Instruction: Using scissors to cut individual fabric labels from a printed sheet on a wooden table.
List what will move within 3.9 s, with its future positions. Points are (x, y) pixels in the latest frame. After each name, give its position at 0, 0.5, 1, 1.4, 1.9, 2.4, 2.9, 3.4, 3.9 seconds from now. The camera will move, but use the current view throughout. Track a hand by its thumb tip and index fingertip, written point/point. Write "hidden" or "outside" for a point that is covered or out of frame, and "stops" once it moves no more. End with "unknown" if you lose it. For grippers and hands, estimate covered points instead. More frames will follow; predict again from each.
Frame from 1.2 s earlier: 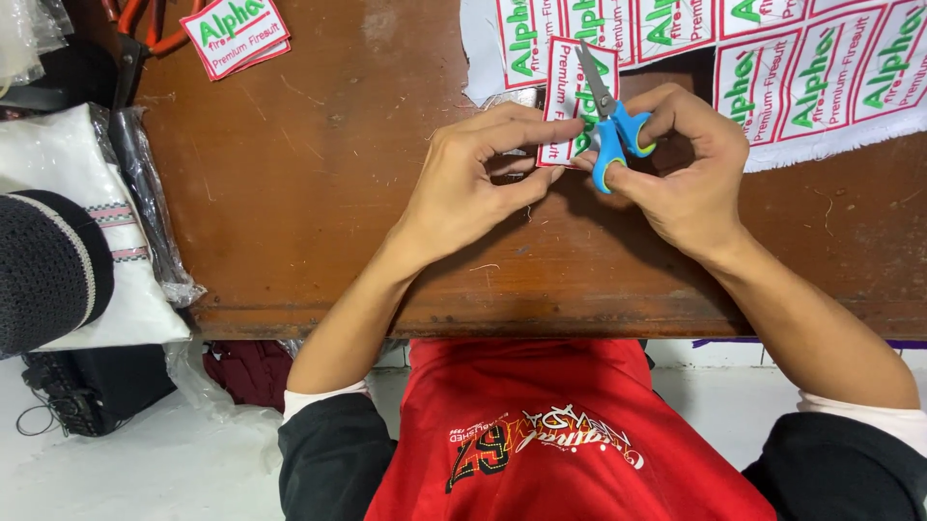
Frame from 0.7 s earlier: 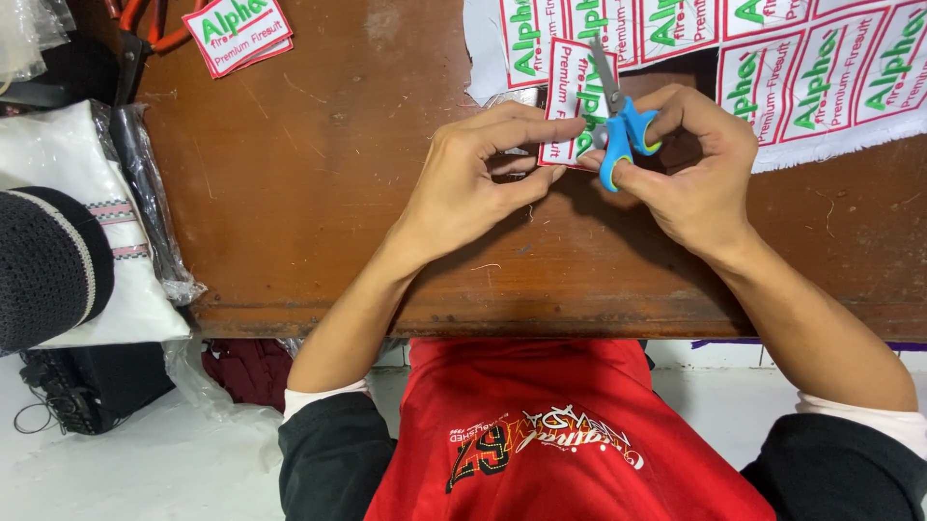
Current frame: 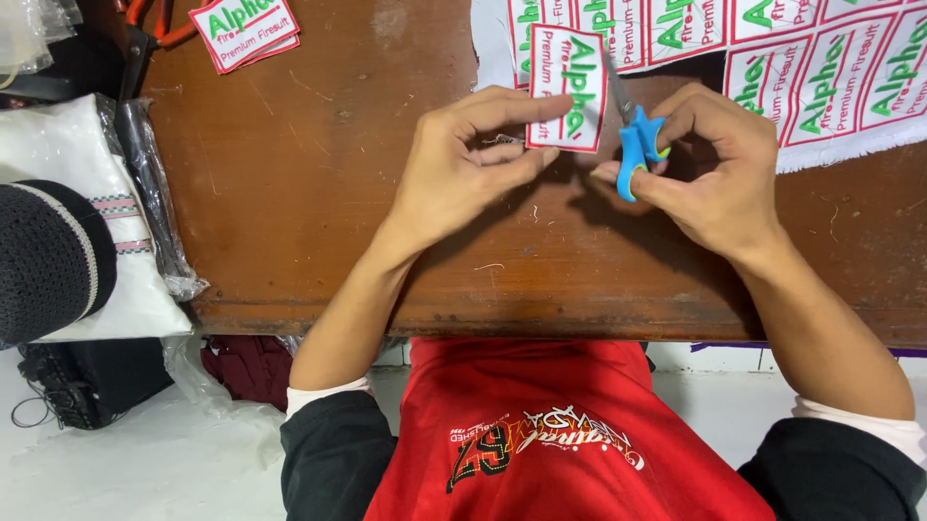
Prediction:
blue-handled scissors: (632, 123) (605, 153) (603, 153) (603, 152) (603, 150) (613, 147) (597, 178) stops
cut-out Alpha fabric label: (566, 88) (536, 76) (533, 80) (531, 80) (530, 82) (532, 70) (511, 47) (497, 62) (497, 66)
left hand: (550, 153)/(565, 106) (532, 141)/(532, 92) (529, 140)/(536, 91) (532, 140)/(532, 92) (529, 140)/(533, 90) (526, 139)/(531, 86) (530, 118)/(476, 6) (532, 125)/(526, 97) (536, 113)/(517, 81)
right hand: (600, 171)/(666, 159) (611, 178)/(665, 163) (612, 179)/(662, 162) (613, 172)/(661, 159) (614, 166)/(663, 160) (620, 163)/(669, 161) (597, 228)/(627, 224) stops

